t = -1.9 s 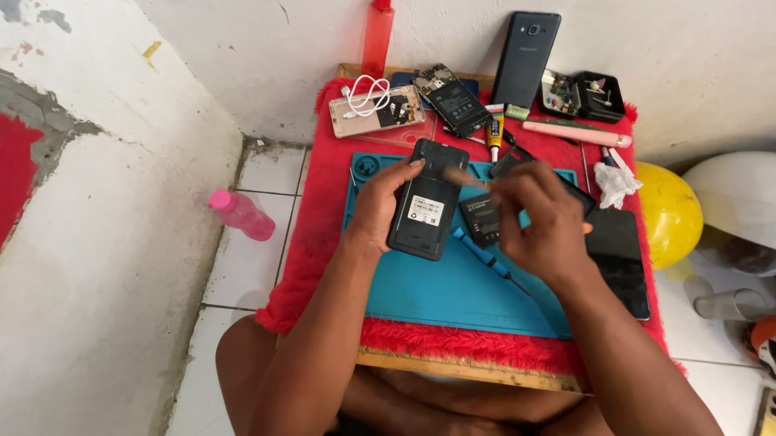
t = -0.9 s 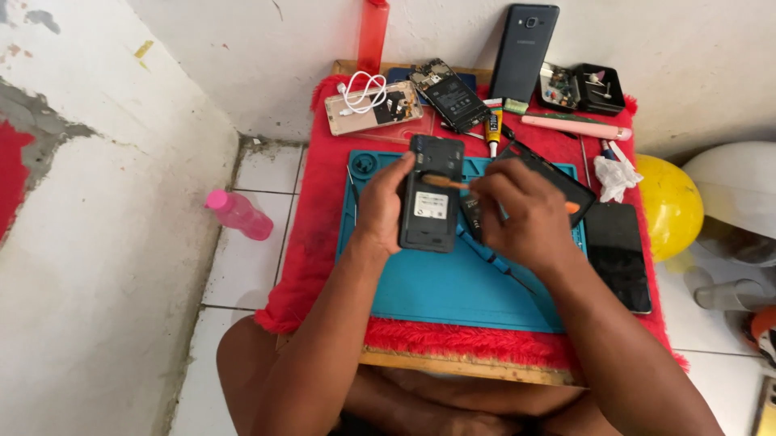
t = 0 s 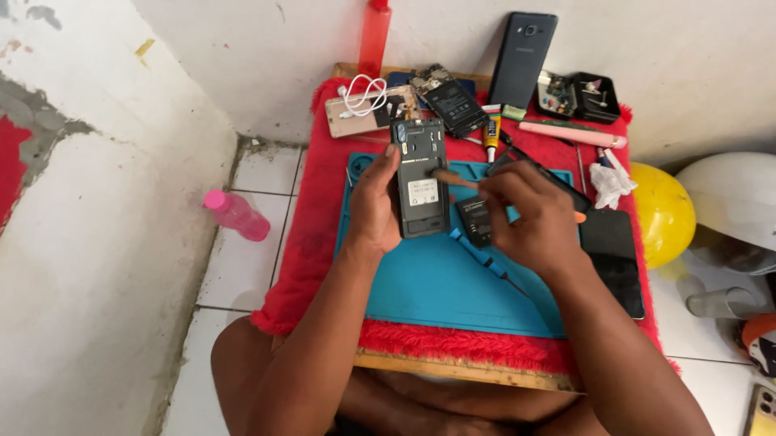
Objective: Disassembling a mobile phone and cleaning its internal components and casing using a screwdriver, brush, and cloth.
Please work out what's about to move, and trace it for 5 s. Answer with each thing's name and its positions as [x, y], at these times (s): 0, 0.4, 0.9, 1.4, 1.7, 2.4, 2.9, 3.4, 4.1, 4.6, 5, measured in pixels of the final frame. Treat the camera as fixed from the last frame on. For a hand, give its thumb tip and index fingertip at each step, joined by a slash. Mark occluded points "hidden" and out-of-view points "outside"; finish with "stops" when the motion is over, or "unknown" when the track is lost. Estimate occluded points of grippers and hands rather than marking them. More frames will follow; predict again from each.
black phone with open back: [421, 178] [420, 174] [423, 174] [405, 168] [381, 160] [378, 158] [383, 161] [420, 186] [420, 181] [442, 198] [450, 209]
orange toothbrush: [483, 188] [472, 212] [463, 231] [450, 231] [467, 197] [445, 227] [460, 219] [486, 202] [459, 243] [477, 208] [513, 174]
left hand: [392, 144]/[419, 140] [388, 143]/[427, 137] [390, 138]/[432, 133] [359, 132]/[405, 117] [326, 138]/[349, 103] [318, 142]/[334, 104] [332, 145]/[350, 108] [385, 136]/[433, 144] [384, 130]/[438, 142] [366, 141]/[457, 136] [384, 154]/[475, 162]
right hand: [487, 189]/[481, 196] [482, 212]/[476, 221] [460, 223]/[461, 239] [449, 231]/[450, 240] [472, 195]/[472, 203] [450, 223]/[443, 235] [466, 219]/[461, 232] [485, 198]/[485, 206] [453, 235]/[457, 252] [477, 213]/[481, 221] [518, 168]/[511, 176]

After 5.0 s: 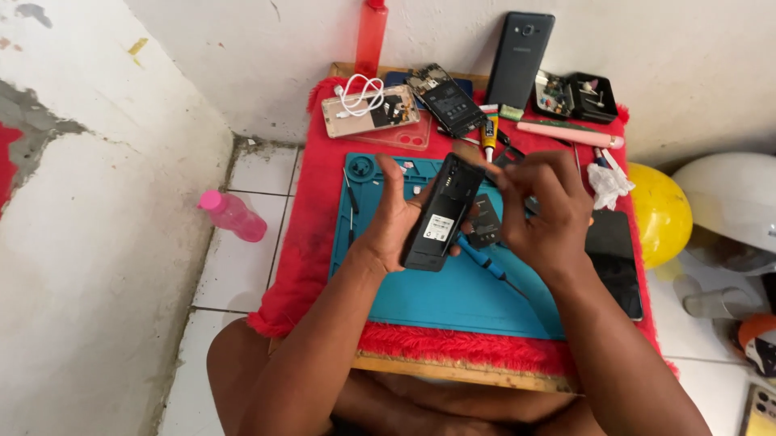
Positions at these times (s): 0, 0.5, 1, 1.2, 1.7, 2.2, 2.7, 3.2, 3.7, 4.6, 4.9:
black phone with open back: [443, 212] [437, 216] [414, 195] [380, 172] [374, 170] [383, 168] [394, 169] [419, 172] [421, 172] stops
orange toothbrush: [503, 176] [496, 182] [536, 165] [514, 198] [461, 280] [471, 296] stops
black phone battery: [484, 222] [484, 222] [484, 222] [484, 222] [484, 222] [476, 219] [470, 215] [483, 195] [470, 193] [439, 191] [436, 192]
left hand: [375, 158]/[466, 165] [378, 160]/[469, 171] [371, 137]/[445, 153] [320, 129]/[390, 118] [308, 135]/[375, 114] [312, 142]/[387, 117] [335, 139]/[393, 125] [359, 157]/[424, 123] [348, 165]/[429, 127] [362, 156]/[442, 133] [411, 158]/[435, 141]
right hand: [508, 170]/[501, 178] [498, 176]/[487, 180] [544, 167]/[539, 162] [519, 204]/[514, 198] [466, 276]/[462, 283] [479, 229]/[502, 210] [464, 236]/[483, 195] [500, 190]/[510, 171] [492, 192]/[500, 184] [455, 222]/[458, 183] [445, 218]/[452, 177]

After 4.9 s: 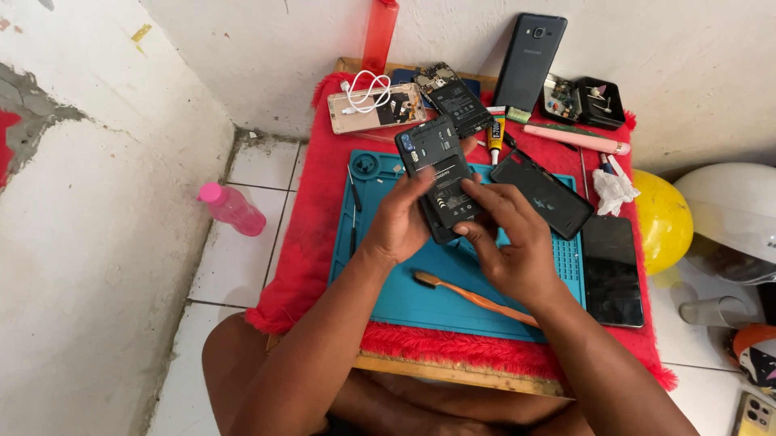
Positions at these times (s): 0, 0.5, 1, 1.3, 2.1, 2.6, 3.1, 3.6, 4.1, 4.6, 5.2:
black phone with open back: [439, 177] [437, 179] [435, 180] [440, 182] [435, 180] [441, 173] [438, 178] [434, 175] [441, 181] [445, 185] [453, 189]
black phone battery: [450, 194] [443, 194] [437, 192] [441, 195] [439, 195] [447, 188] [468, 182] [443, 181] [445, 185] [448, 196] [453, 201]
left hand: [426, 159]/[450, 142] [376, 143]/[452, 139] [439, 187]/[438, 165] [445, 182]/[447, 159] [446, 178]/[442, 154] [461, 188]/[454, 150] [449, 192]/[443, 143] [448, 196]/[436, 152] [447, 184]/[443, 163] [447, 195]/[450, 161] [454, 203]/[458, 168]
right hand: [456, 221]/[466, 179] [444, 222]/[452, 188] [434, 226]/[441, 191] [472, 212]/[474, 185] [454, 218]/[467, 189] [440, 219]/[479, 197] [494, 195]/[484, 198] [469, 217]/[439, 208] [453, 223]/[434, 210] [456, 227]/[479, 183] [460, 222]/[489, 190]

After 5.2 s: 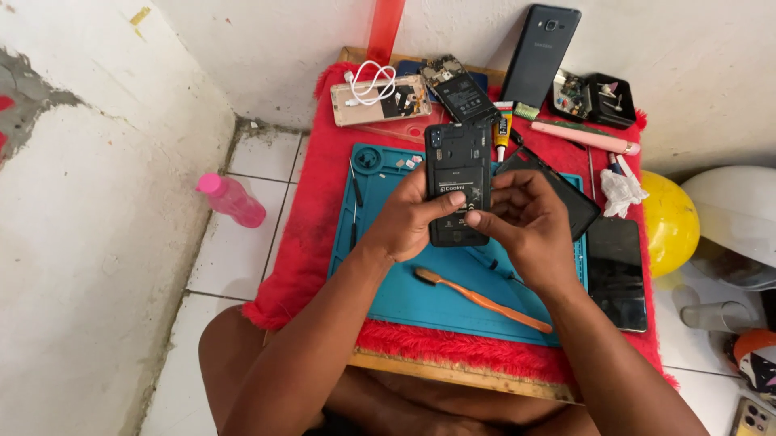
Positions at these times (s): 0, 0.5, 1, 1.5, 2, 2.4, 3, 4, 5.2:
black phone with open back: [458, 184] [464, 190] [472, 197] [466, 188] [450, 169] [417, 155] [404, 153] [456, 199] [456, 217]
black phone battery: [458, 196] [462, 203] [470, 213] [464, 200] [451, 181] [418, 170] [407, 168] [453, 211] [452, 229]
crumpled white tissue: [622, 193] [622, 193] [622, 193] [622, 193] [622, 193] [622, 193] [622, 193] [486, 174] [482, 160]
left hand: [459, 198]/[464, 162] [465, 208]/[468, 164] [462, 186]/[473, 161] [463, 204]/[461, 155] [460, 209]/[450, 142] [436, 169]/[417, 133] [389, 130]/[404, 127] [382, 153]/[475, 154] [376, 163]/[486, 171]
right hand: [465, 218]/[496, 186] [474, 202]/[489, 196] [491, 184]/[493, 207] [470, 208]/[478, 190] [514, 184]/[516, 175] [502, 226]/[505, 222] [534, 222]/[521, 200] [495, 182]/[487, 171] [483, 175]/[478, 161]

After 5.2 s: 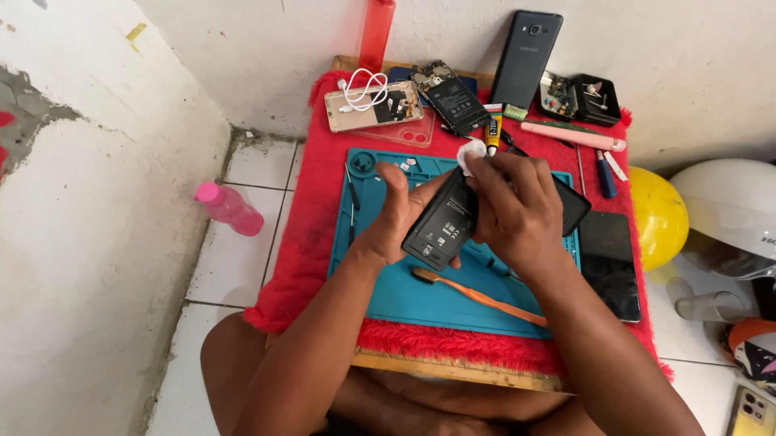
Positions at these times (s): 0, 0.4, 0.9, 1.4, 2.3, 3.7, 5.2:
black phone with open back: [449, 213] [450, 214] [442, 203] [435, 187] [447, 197] [437, 183] [443, 205]
black phone battery: [445, 225] [447, 226] [437, 215] [431, 199] [438, 213] [435, 201] [438, 218]
crumpled white tissue: [470, 155] [482, 147] [469, 169] [447, 189] [434, 206] [444, 178] [488, 162]
left hand: [370, 163]/[476, 168] [374, 165]/[479, 173] [369, 157]/[465, 158] [362, 147]/[457, 143] [381, 160]/[461, 148] [353, 155]/[446, 126] [428, 169]/[478, 170]
right hand: [473, 171]/[467, 157] [486, 166]/[479, 154] [488, 188]/[477, 182] [464, 212]/[450, 204] [455, 222]/[438, 220] [458, 194]/[447, 183] [517, 170]/[495, 159]

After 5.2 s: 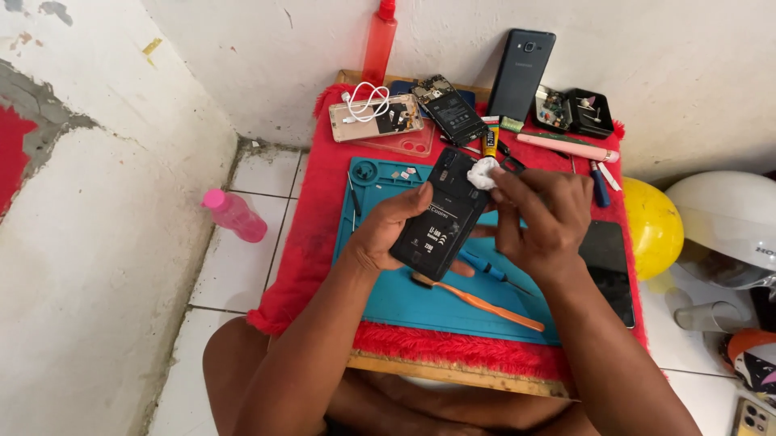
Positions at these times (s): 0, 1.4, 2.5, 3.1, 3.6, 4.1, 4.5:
black phone with open back: [443, 214] [406, 172] [425, 215] [423, 244] stops
black phone battery: [438, 226] [406, 188] [427, 228] [425, 240] hidden hidden hidden
crumpled white tissue: [484, 173] [540, 229] [549, 259] [549, 259] [549, 259] hidden hidden
black phone back cover: [519, 172] [519, 172] [534, 192] [482, 208] [472, 189] [472, 195] [466, 202]
left hand: [428, 180]/[476, 181] [379, 152]/[418, 125] [422, 199]/[403, 181] [442, 176]/[435, 171] [449, 178]/[455, 151] [447, 186]/[456, 155] [447, 185]/[457, 153]
right hand: [513, 181]/[491, 171] [560, 235]/[549, 225] [557, 185]/[559, 182] [503, 201]/[503, 195] [490, 202]/[496, 187] [490, 184]/[485, 180] [491, 186]/[469, 177]

